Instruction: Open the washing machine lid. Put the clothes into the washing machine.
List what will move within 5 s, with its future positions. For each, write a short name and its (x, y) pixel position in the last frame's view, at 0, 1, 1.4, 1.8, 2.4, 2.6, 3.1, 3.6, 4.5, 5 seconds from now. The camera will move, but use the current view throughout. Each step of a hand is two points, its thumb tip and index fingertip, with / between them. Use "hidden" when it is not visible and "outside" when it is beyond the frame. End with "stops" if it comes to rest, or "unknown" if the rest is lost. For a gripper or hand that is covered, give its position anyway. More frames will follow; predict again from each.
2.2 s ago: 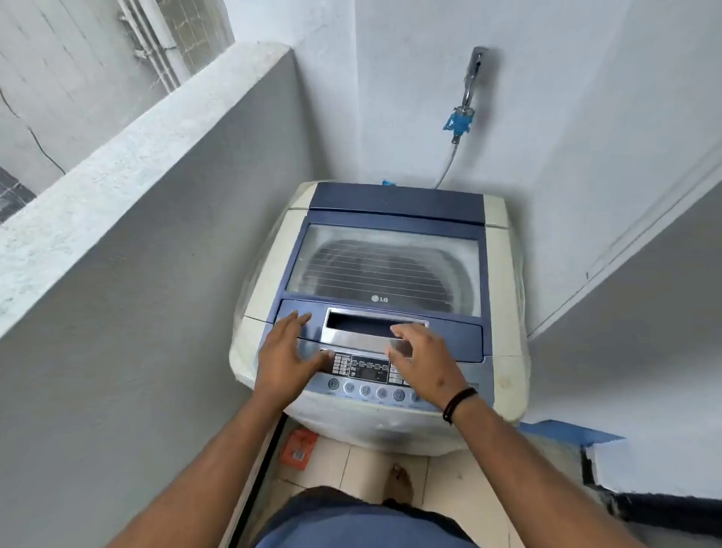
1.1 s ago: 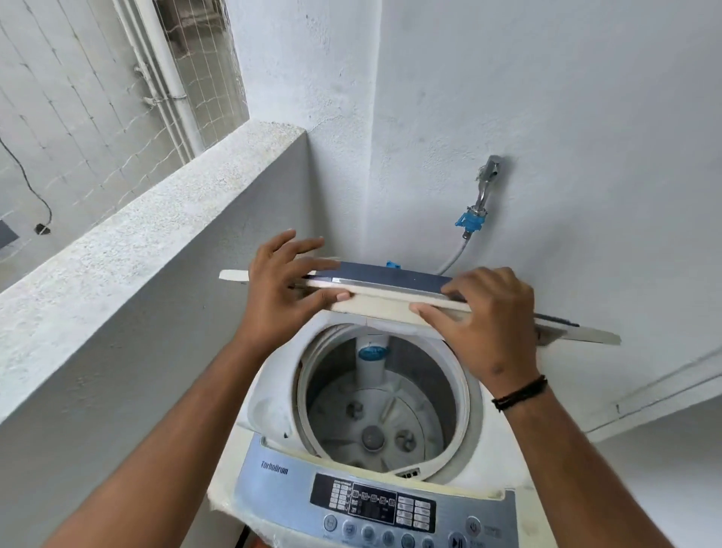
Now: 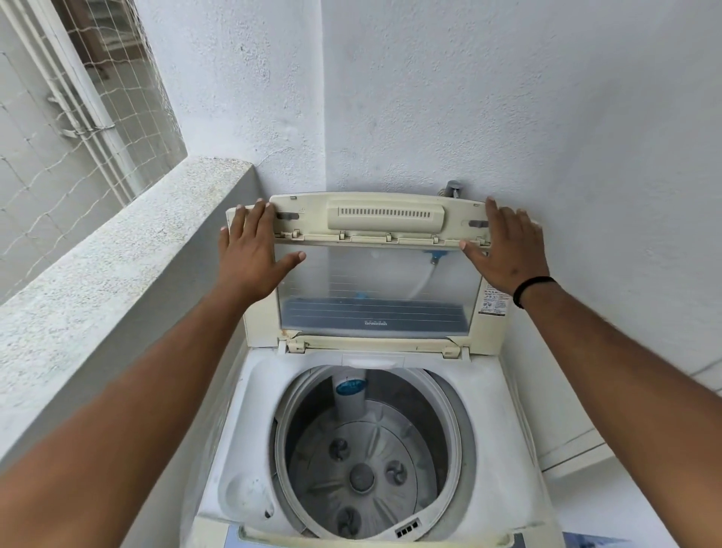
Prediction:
left hand: (300, 251)/(265, 204) (317, 309)/(290, 262) (373, 447)/(360, 403) outside unknown
right hand: (464, 244)/(494, 204) (456, 311)/(470, 284) (516, 502)/(521, 490) outside unknown

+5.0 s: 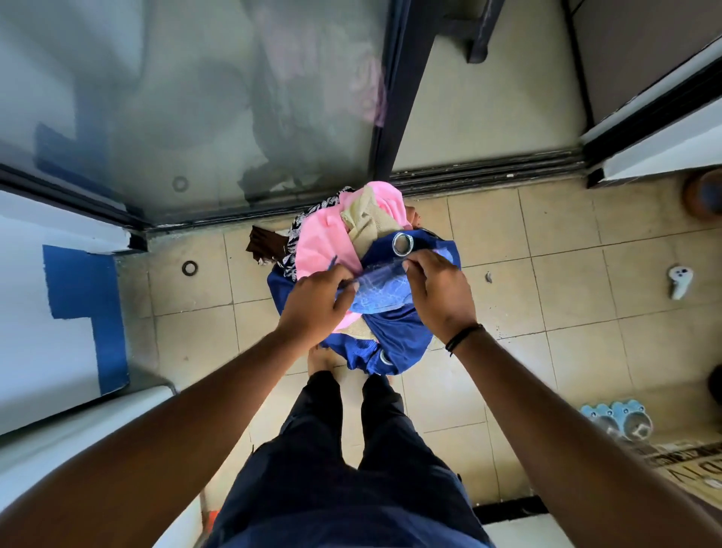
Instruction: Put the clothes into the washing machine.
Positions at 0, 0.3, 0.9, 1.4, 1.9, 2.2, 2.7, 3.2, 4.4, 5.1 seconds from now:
blue plaid cloth: (380, 287) (391, 297) (285, 358) outside outside hidden hidden outside outside outside
left hand: (352, 283)/(346, 285) (353, 305)/(330, 314) (145, 407)/(157, 412) outside unknown
right hand: (412, 262)/(410, 268) (461, 255)/(454, 261) (360, 273)/(349, 269) outside unknown

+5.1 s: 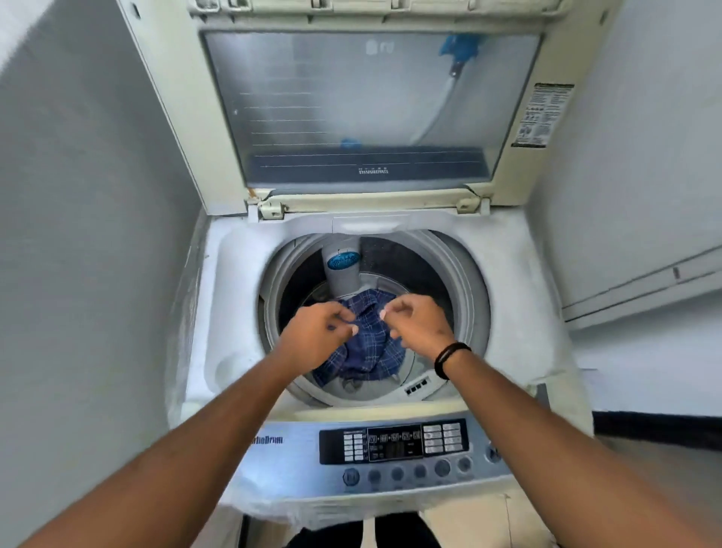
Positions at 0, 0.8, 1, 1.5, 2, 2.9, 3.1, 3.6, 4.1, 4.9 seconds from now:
left hand: (353, 327)/(352, 321) outside outside outside outside outside outside outside outside outside
right hand: (383, 313)/(386, 318) outside outside unknown

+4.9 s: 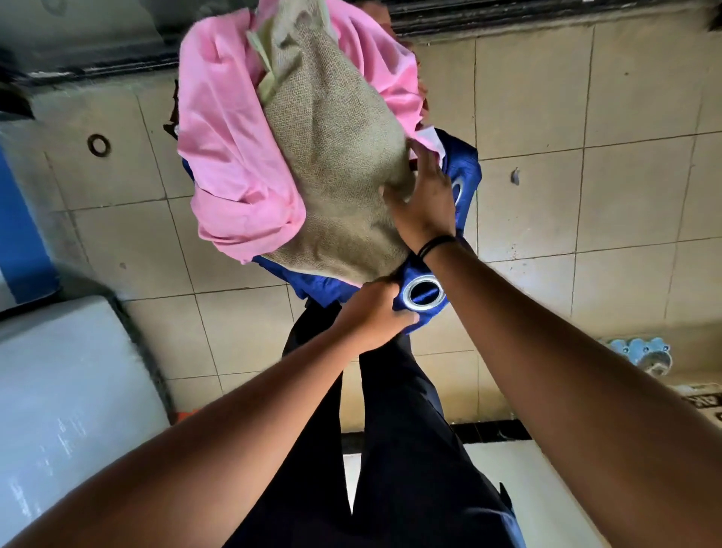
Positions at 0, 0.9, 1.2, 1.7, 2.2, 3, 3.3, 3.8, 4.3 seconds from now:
beige towel: (336, 158) (350, 161) (376, 228) (358, 320) hidden hidden hidden hidden hidden
left hand: (410, 315)/(401, 304) (331, 257)/(323, 263) (316, 281)/(305, 270) outside unknown
right hand: (381, 190)/(404, 150) (410, 146)/(430, 162) (487, 120)/(527, 154) (654, 92)/(624, 141) (112, 185)/(276, 226) unknown

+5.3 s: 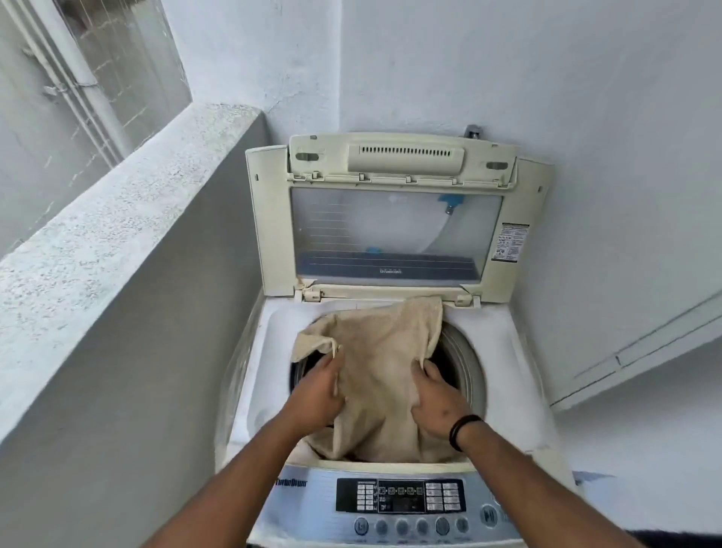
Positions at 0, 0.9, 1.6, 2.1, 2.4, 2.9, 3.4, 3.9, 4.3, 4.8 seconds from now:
beige towel: (378, 379) (372, 401) (368, 405) (379, 409) (379, 409) (379, 409) (379, 409) (379, 409) hidden hidden
left hand: (338, 402)/(341, 350) (338, 406)/(333, 391) (341, 456)/(339, 446) (364, 401)/(361, 388) (372, 407)/(368, 389) (348, 406)/(344, 379) (379, 401)/(384, 387) outside outside outside
right hand: (414, 408)/(414, 363) (401, 403)/(397, 392) (376, 473)/(389, 469) (376, 411)/(379, 397) (387, 384)/(389, 376) (459, 378)/(455, 380) (528, 480)/(522, 484) outside unknown

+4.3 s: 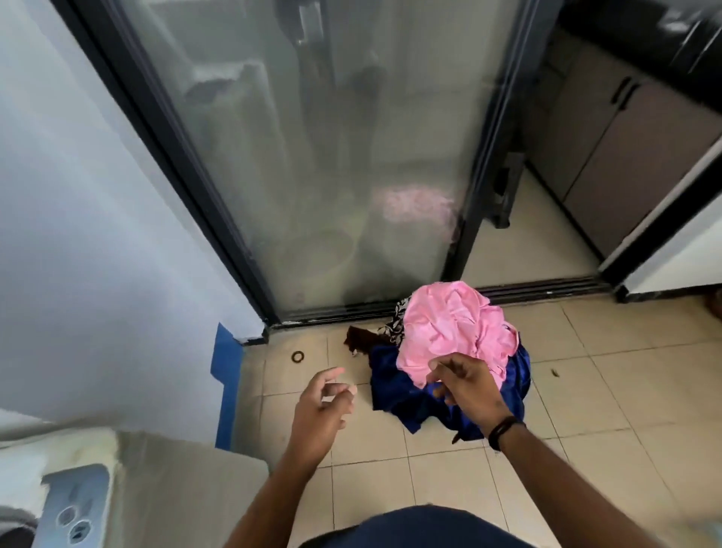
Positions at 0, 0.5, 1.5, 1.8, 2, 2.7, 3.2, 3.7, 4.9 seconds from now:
pink curtain with eyelets: (453, 328) (453, 328) (453, 328) (448, 327) (457, 314) (488, 289) (471, 311) (501, 290) (517, 292)
left hand: (350, 388)/(345, 369) (413, 348)/(418, 344) (472, 330)/(458, 325) (471, 330)/(458, 326) (476, 321)/(458, 309) (534, 319)/(497, 280) (473, 285)/(480, 294) (523, 255)/(495, 246) (503, 244)/(503, 270)
right hand: (437, 372)/(432, 374) (498, 352)/(496, 356) (504, 334)/(512, 327) (500, 329)/(502, 330) (503, 312)/(502, 319) (517, 273)/(508, 283) (498, 278)/(496, 255) (525, 254)/(522, 269) (537, 250)/(519, 251)

